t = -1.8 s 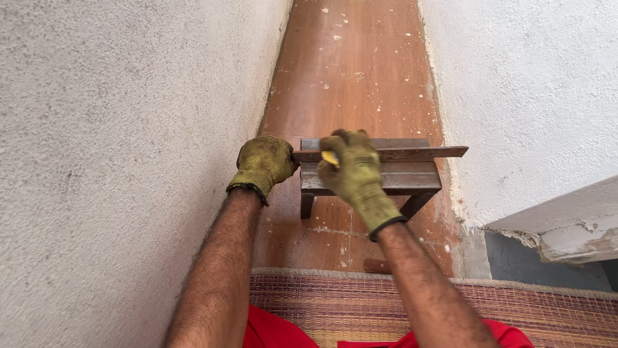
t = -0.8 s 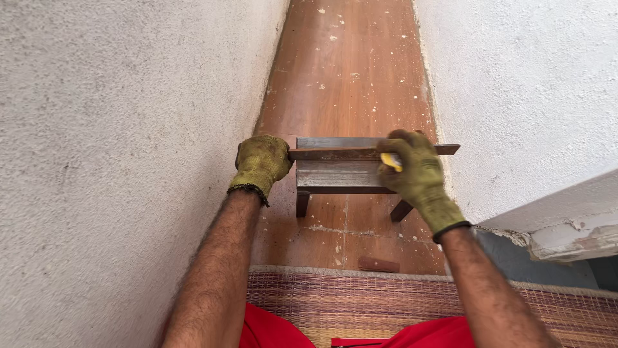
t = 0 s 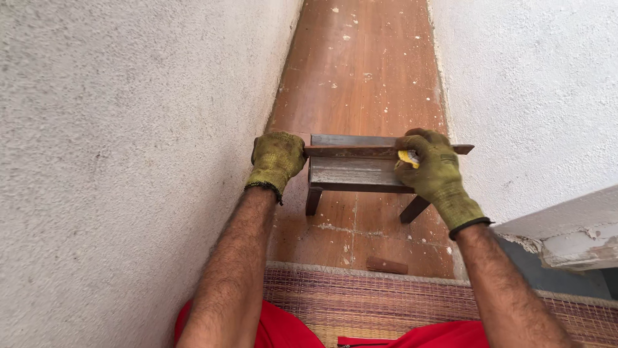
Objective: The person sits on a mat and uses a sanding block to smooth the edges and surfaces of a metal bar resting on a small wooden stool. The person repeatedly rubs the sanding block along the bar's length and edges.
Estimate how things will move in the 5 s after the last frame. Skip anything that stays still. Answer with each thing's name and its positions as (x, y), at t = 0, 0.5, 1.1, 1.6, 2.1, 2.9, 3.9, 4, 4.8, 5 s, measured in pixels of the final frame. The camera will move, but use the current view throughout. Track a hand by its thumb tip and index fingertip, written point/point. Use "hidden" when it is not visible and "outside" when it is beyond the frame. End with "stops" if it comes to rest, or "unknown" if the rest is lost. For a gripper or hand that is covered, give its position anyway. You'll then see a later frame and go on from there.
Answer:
yellow sanding pad: (412, 158) (400, 160) (399, 155) (398, 154) (382, 160) (343, 162) (336, 163) (342, 161) (357, 153) (351, 158)
right hand: (404, 166)/(398, 145) (387, 166)/(381, 144) (384, 162)/(379, 141) (384, 164)/(380, 142) (375, 168)/(368, 148) (342, 170)/(337, 150) (331, 166)/(330, 148) (332, 169)/(329, 149) (342, 161)/(343, 141) (343, 158)/(340, 142)

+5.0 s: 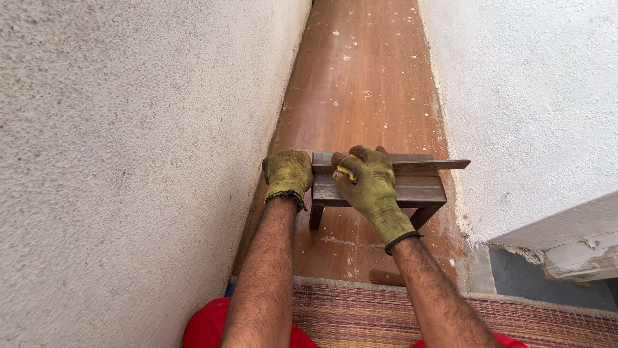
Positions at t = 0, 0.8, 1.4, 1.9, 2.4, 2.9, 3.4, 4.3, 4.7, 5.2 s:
right hand: (342, 172)/(340, 157) (342, 179)/(343, 161) (343, 181)/(341, 164) (349, 178)/(351, 161) (342, 177)/(348, 161) (327, 178)/(336, 166) (336, 177)/(344, 166) (341, 176)/(345, 166) (336, 176)/(342, 165) (336, 176)/(342, 166)

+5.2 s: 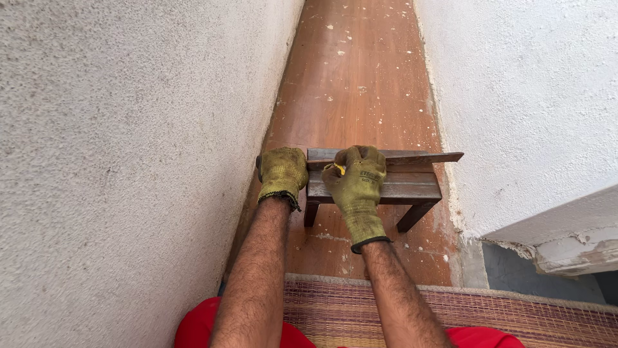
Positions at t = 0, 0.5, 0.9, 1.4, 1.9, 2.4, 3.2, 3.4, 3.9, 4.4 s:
yellow sanding pad: (343, 169) (343, 170) (406, 164) (424, 163) (492, 153) (443, 160) (400, 163) (391, 163) (351, 168) (338, 171)
right hand: (331, 172)/(337, 163) (339, 172)/(344, 162) (384, 171)/(394, 159) (407, 167)/(415, 160) (495, 139)/(497, 140) (432, 164)/(439, 151) (385, 169)/(390, 156) (378, 167)/(383, 156) (338, 171)/(345, 161) (329, 176)/(336, 165)

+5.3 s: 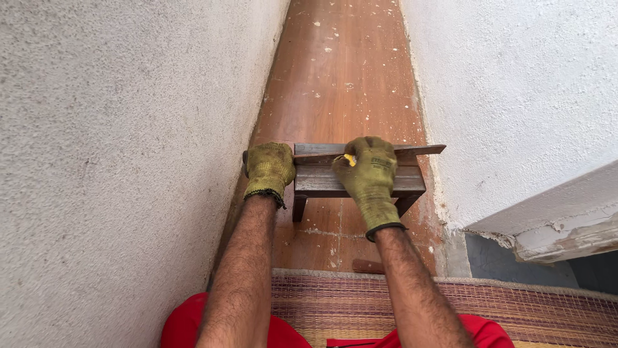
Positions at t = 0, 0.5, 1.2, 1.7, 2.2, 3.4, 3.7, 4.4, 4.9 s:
yellow sanding pad: (353, 159) (362, 158) (354, 158) (389, 158) (409, 156) (355, 167) (358, 165) (340, 168) (334, 163)
right hand: (338, 163)/(346, 154) (347, 161)/(354, 149) (341, 161)/(345, 146) (378, 159)/(382, 143) (398, 156)/(400, 145) (341, 178)/(348, 156) (344, 174)/(359, 149) (331, 173)/(339, 153) (317, 168)/(329, 151)

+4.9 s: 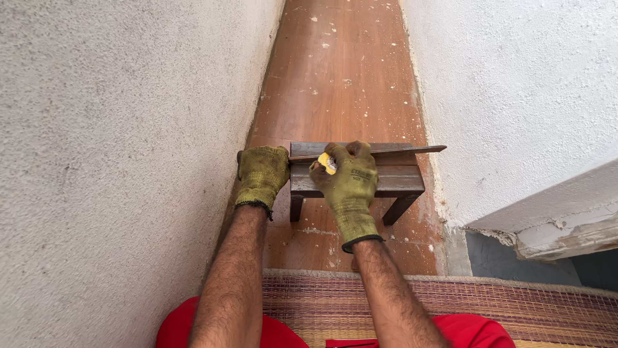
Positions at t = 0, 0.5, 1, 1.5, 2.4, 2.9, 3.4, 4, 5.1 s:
yellow sanding pad: (331, 163) (330, 168) (381, 161) (402, 156) (344, 167) (340, 173) (352, 166) (352, 164) (324, 173)
right hand: (314, 168)/(326, 151) (312, 176)/(324, 156) (366, 164)/(378, 148) (374, 159)/(390, 144) (328, 173)/(345, 153) (323, 178)/(344, 155) (343, 173)/(360, 148) (344, 174)/(356, 144) (312, 182)/(316, 158)

